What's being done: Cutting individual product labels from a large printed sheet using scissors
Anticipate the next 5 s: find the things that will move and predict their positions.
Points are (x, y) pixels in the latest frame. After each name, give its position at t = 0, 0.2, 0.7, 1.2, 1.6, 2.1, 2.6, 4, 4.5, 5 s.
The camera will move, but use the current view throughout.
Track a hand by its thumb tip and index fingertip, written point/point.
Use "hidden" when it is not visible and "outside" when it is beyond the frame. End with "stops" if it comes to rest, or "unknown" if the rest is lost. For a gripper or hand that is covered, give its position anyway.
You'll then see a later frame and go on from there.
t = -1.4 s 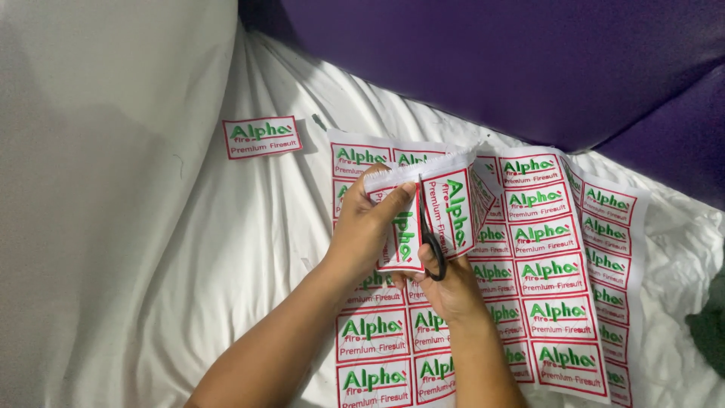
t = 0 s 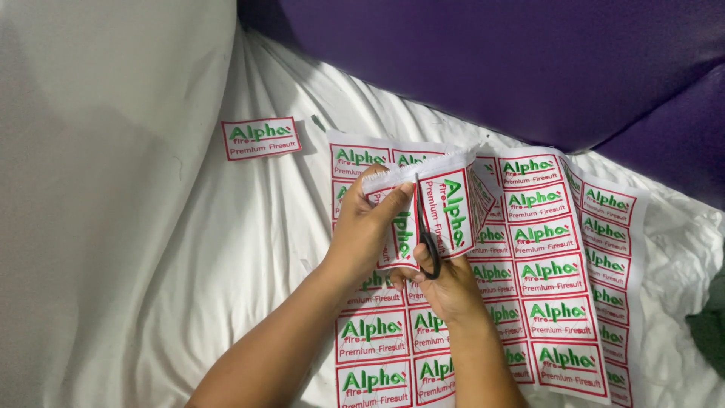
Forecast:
black-handled scissors: (425, 229) (429, 230) (422, 238) (489, 223) (488, 224) (500, 221) (436, 229) (421, 224) stops
single Alpha label: (395, 226) (396, 228) (382, 215) (389, 232) (414, 245) (429, 194) (377, 170) (372, 174) stops
strip of Alpha labels: (462, 206) (463, 206) (456, 192) (474, 187) stops
left hand: (408, 186)/(402, 191) (408, 185)/(403, 189) (401, 181)/(398, 173) (405, 213)/(413, 184) (420, 228)/(432, 192) (452, 223)/(443, 207) (407, 186)/(401, 181) (406, 186)/(394, 181) (411, 192)/(399, 191) (409, 193)/(402, 198)
right hand: (414, 242)/(419, 252) (422, 243)/(419, 255) (430, 252)/(402, 271) (453, 242)/(473, 235) (458, 229)/(486, 238) (469, 218)/(490, 228) (432, 250)/(422, 256) (421, 246)/(413, 265) (419, 249)/(410, 261) (419, 248)/(411, 259)

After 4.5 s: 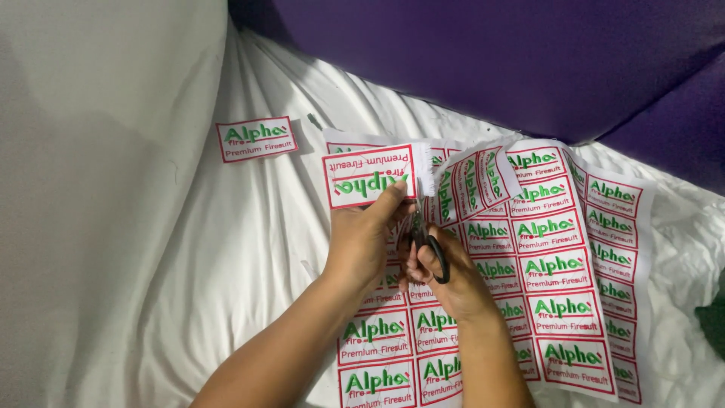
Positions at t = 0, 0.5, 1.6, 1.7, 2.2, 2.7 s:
left hand: (408, 192)/(397, 190) (407, 192)/(400, 197) (406, 186)/(406, 205) (405, 187)/(406, 206) (406, 185)/(412, 212) (408, 185)/(415, 219)

